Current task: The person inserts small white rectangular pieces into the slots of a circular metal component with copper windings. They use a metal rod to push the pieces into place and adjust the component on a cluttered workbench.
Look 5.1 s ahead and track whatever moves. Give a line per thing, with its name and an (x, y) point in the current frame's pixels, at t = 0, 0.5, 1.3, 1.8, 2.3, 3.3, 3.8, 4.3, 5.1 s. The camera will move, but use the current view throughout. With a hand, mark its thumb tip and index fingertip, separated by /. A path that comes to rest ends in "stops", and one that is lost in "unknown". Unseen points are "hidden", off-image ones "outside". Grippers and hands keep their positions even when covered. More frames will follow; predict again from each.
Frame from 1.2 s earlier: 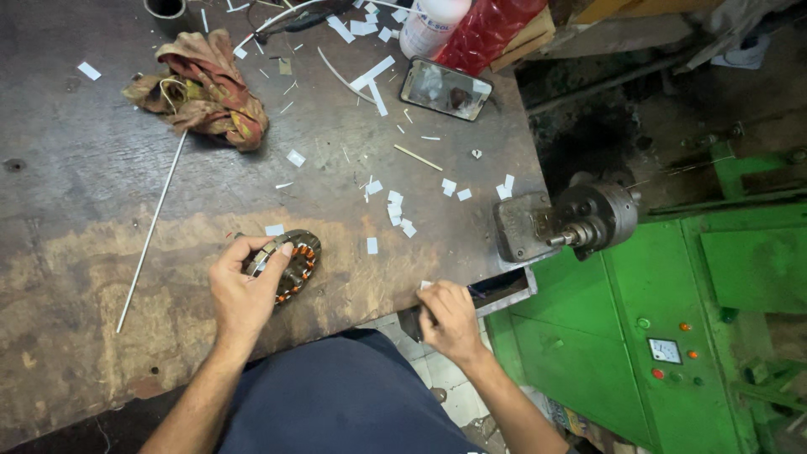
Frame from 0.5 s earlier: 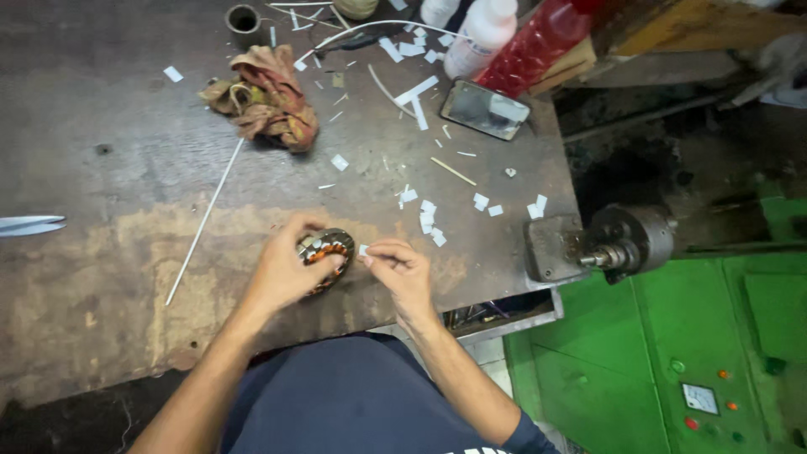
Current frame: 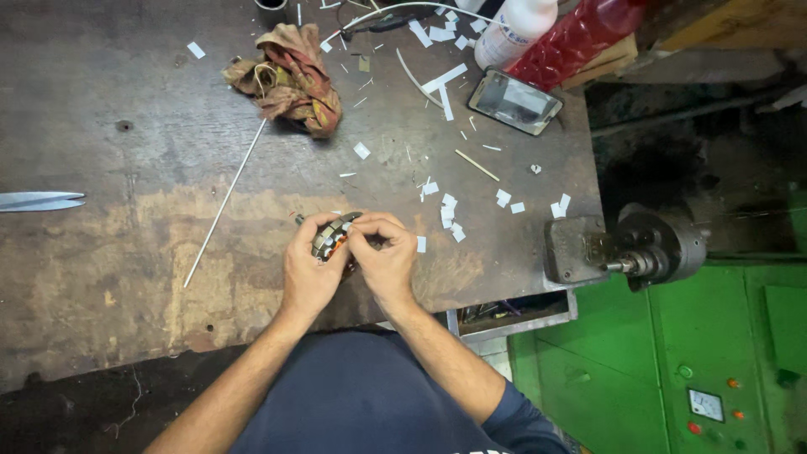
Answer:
circular metal stator with copper windings: (337, 238) (347, 249) (341, 247) (344, 245) (349, 245) (339, 243) (338, 257) (337, 256) (332, 248)
small white rectangular piece: hidden (449, 218) (461, 294) hidden hidden hidden hidden hidden hidden
small white rectangular piece: (503, 198) (503, 198) (503, 198) (503, 198) (503, 198) (503, 198) (479, 253) (456, 305) (342, 237)
left hand: (348, 237)/(338, 215) (349, 235)/(338, 230) (347, 257)/(329, 218) (341, 250)/(333, 219) (348, 252)/(341, 219) (343, 249)/(344, 215) (341, 241)/(332, 236) (340, 243)/(329, 236) (337, 247)/(330, 226)
right hand: (350, 231)/(349, 228) (454, 223)/(452, 216) (458, 323)/(456, 300) (384, 275)/(355, 250) (384, 265)/(359, 241) (354, 232)/(355, 230) (485, 209)/(496, 191) (456, 323)/(454, 308) (343, 239)/(345, 238)

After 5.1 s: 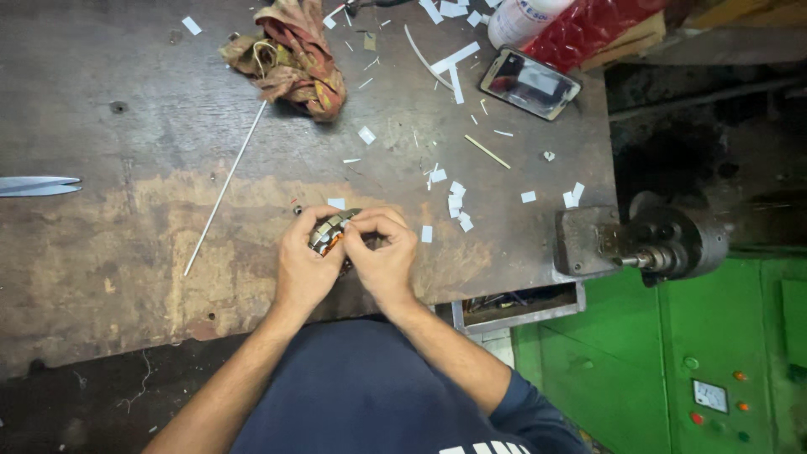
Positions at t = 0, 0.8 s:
circular metal stator with copper windings: (335, 235) (335, 254)
small white rectangular piece: (528, 197) (480, 265)
left hand: (341, 234)/(333, 212) (337, 235)/(329, 231)
right hand: (347, 226)/(348, 225) (450, 314)/(475, 274)

